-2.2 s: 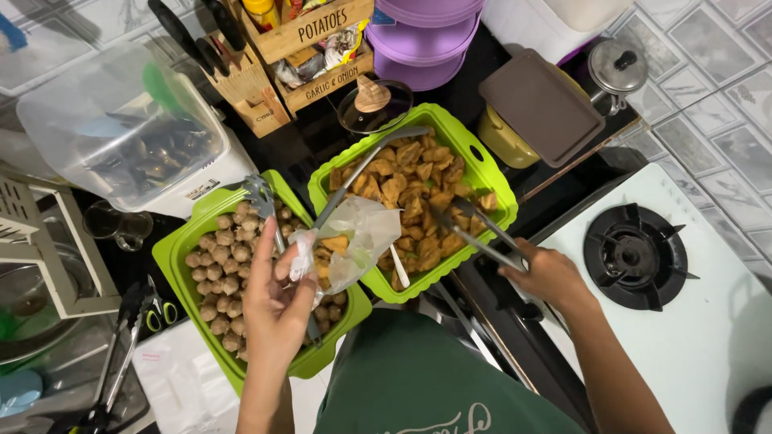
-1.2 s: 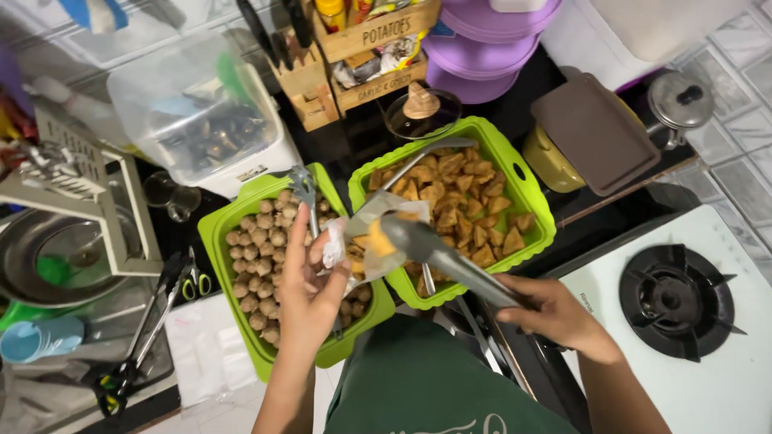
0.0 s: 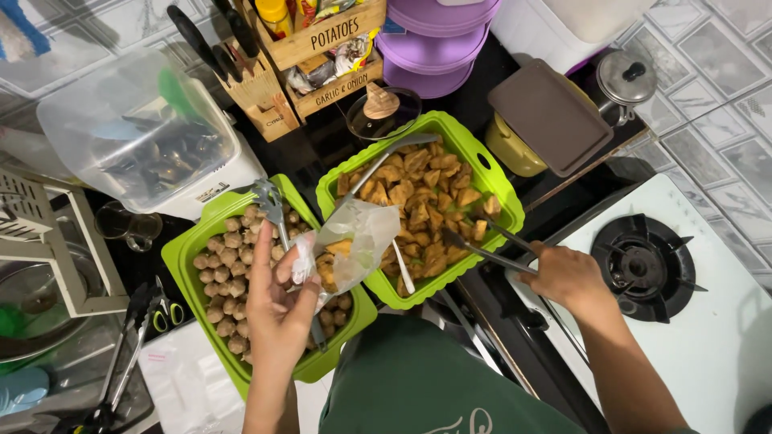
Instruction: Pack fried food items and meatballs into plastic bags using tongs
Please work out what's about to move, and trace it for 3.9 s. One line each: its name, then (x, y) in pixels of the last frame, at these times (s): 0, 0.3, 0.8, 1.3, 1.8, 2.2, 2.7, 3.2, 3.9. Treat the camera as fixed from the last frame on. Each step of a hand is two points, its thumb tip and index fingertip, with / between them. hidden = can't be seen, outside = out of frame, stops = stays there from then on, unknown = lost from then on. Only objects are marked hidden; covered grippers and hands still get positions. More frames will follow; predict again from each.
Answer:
metal tongs with dark tips: (513, 251) (515, 249) (537, 239) (445, 246) (480, 218) (537, 257) (559, 225) (548, 219) (533, 220)
clear plastic bag: (349, 246) (348, 247) (347, 248) (330, 259) (327, 254) (336, 249) (343, 245) (350, 241) (349, 242)
golden fried tofu piece: hidden hidden (472, 209) (356, 223) hidden hidden hidden hidden hidden
left hand: (318, 280)/(266, 226) (318, 282)/(265, 226) (316, 282)/(267, 226) (315, 277)/(255, 227) (303, 279)/(234, 228) (307, 276)/(239, 220) (316, 276)/(250, 217) (322, 272)/(255, 215) (321, 275)/(257, 219)
right hand: (516, 276)/(530, 242) (529, 272)/(534, 247) (548, 257)/(554, 267) (502, 288)/(478, 250) (511, 263)/(504, 217) (543, 284)/(561, 253) (564, 240)/(542, 200) (555, 233)/(533, 197) (543, 238)/(529, 205)

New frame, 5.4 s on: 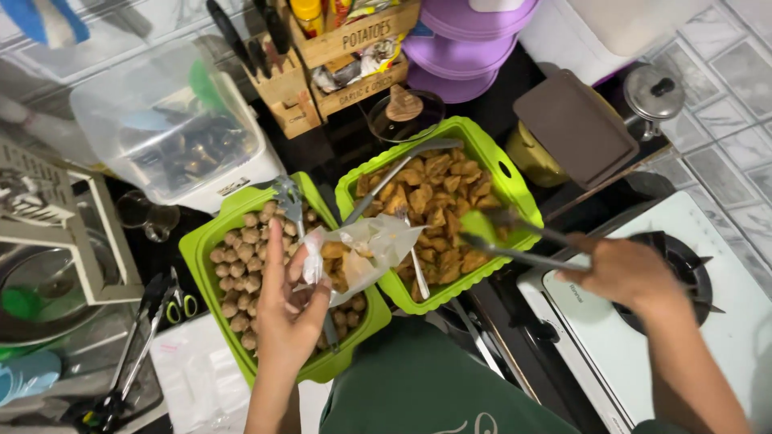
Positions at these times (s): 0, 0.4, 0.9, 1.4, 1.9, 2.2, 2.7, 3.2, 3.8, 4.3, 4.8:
metal tongs with dark tips: (555, 251) (500, 257) (510, 259) (540, 239) (423, 260) (462, 247) (535, 264) (493, 239) (511, 243) (528, 246) (472, 251)
clear plastic bag: (358, 254) (366, 250) (364, 254) (369, 256) (352, 263) (346, 264) (362, 255) (365, 256) (366, 256) (367, 256) (360, 265)
golden fried tofu piece: hidden hidden hidden hidden hidden hidden hidden hidden (449, 214) (452, 200) (382, 224)
left hand: (326, 283)/(273, 226) (331, 281)/(281, 222) (331, 286)/(278, 227) (340, 293)/(292, 230) (328, 288)/(256, 237) (322, 290)/(253, 236) (327, 284)/(260, 229) (329, 289)/(261, 230) (332, 292)/(265, 233) (335, 297)/(270, 236) (340, 295)/(279, 240)
right hand: (557, 276)/(567, 242) (513, 273)/(510, 280) (527, 278)/(523, 267) (565, 273)/(556, 247) (454, 291)/(435, 248) (506, 282)/(486, 243) (546, 290)/(550, 267) (499, 253)/(499, 256) (529, 264)/(522, 252) (542, 268)/(530, 255) (530, 285)/(503, 255)

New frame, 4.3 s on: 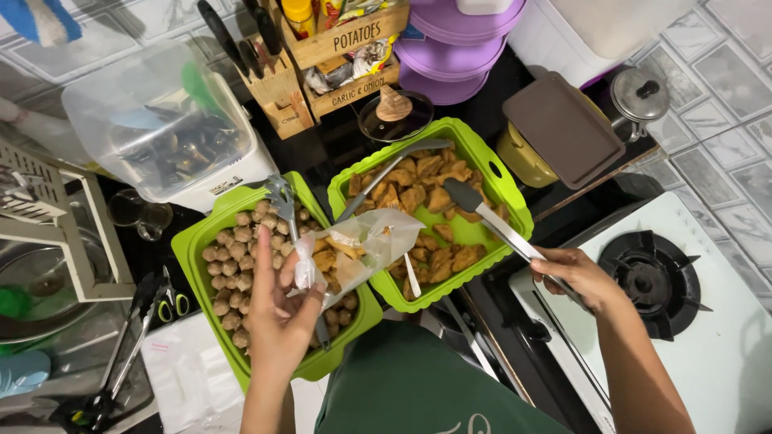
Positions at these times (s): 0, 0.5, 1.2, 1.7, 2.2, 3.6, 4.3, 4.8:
metal tongs with dark tips: (519, 244) (462, 248) (491, 210) (536, 249) (486, 239) (430, 254) (490, 249) (493, 248)
golden fried tofu piece: (444, 199) (373, 221) hidden hidden hidden hidden hidden hidden
left hand: (325, 290)/(260, 230) (329, 289)/(269, 233) (316, 300)/(251, 247) (316, 294)/(251, 238) (319, 290)/(249, 230) (321, 288)/(255, 233) (326, 288)/(263, 230) (327, 288)/(261, 231)
right hand: (532, 265)/(521, 253) (518, 281)/(493, 251) (537, 257)/(517, 218) (551, 271)/(554, 262) (494, 247)/(495, 253) (480, 301)/(472, 256) (497, 278)/(513, 246) (506, 269)/(514, 253)

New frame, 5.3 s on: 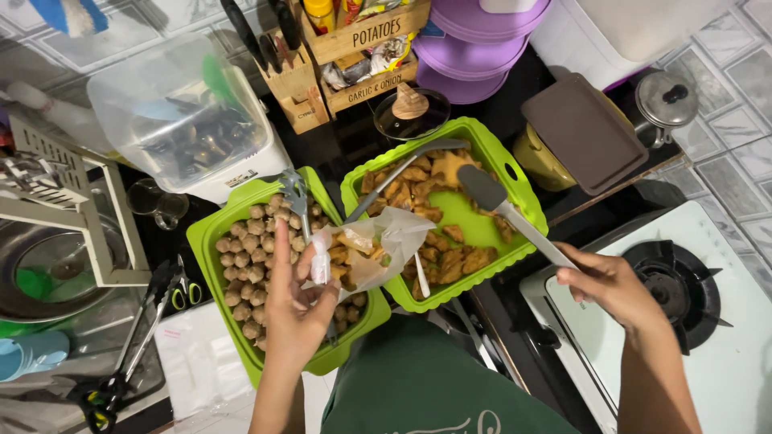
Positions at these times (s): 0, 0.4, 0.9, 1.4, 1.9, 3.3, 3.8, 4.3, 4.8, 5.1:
metal tongs with dark tips: (531, 235) (435, 263) (539, 260) (519, 252) (452, 265) (460, 266) (517, 249) (496, 239) stops
right hand: (559, 275)/(556, 244) (478, 304)/(471, 253) (558, 288)/(567, 264) (539, 278)/(540, 264) (495, 309)/(490, 255) (506, 307)/(499, 255) (529, 274)/(536, 255) (510, 263)/(516, 244) (514, 252)/(517, 238) (503, 251)/(511, 238)

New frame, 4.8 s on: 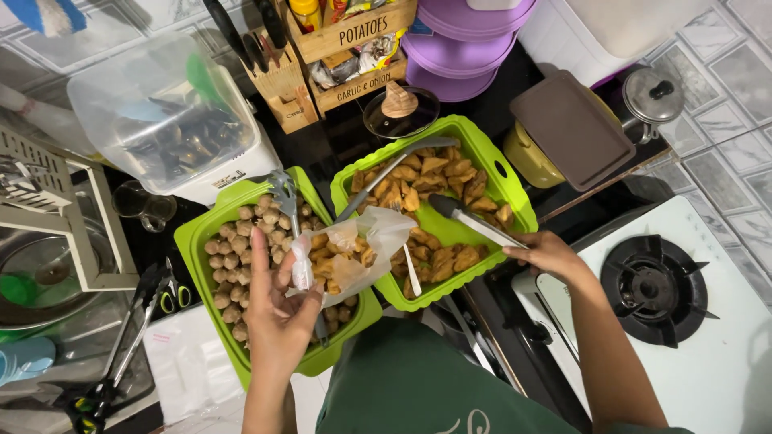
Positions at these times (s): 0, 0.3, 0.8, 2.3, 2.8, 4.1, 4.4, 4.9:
metal tongs with dark tips: (492, 234) (486, 235) (509, 247) (524, 219) (501, 201) (410, 251) (491, 215) (485, 214)
left hand: (322, 288)/(254, 233) (323, 287)/(255, 231) (321, 289)/(253, 230) (313, 284)/(241, 227) stops
right hand: (505, 250)/(507, 236) (494, 249)/(502, 235) (525, 270)/(529, 254) (525, 243)/(538, 203) (526, 192)/(509, 170) (452, 294)/(441, 250) (509, 245)/(520, 212) (493, 233)/(499, 210)

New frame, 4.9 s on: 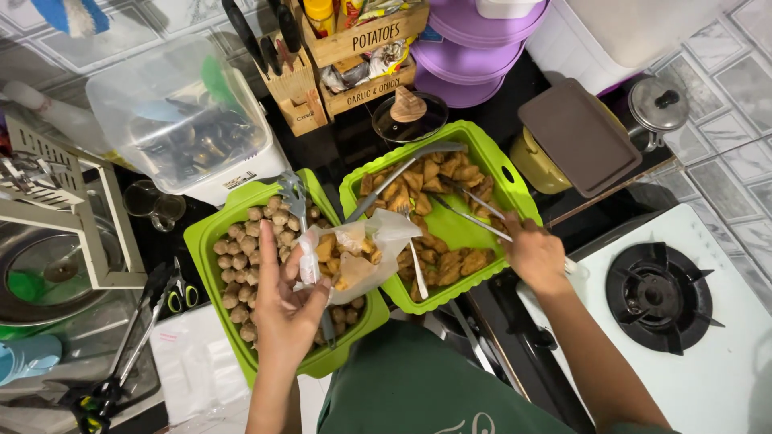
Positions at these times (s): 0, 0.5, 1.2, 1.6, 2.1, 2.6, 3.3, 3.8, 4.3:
metal tongs with dark tips: (492, 219) (512, 238) (511, 227) (468, 220) (498, 230) (418, 266) (472, 244) (467, 237) (509, 244)
right hand: (501, 238)/(506, 215) (533, 282)/(541, 238) (523, 256)/(527, 225) (473, 244)/(485, 216) (515, 270)/(522, 239) (457, 306)/(454, 260) (484, 258)/(488, 252) (476, 251)/(477, 250) (525, 269)/(526, 259)

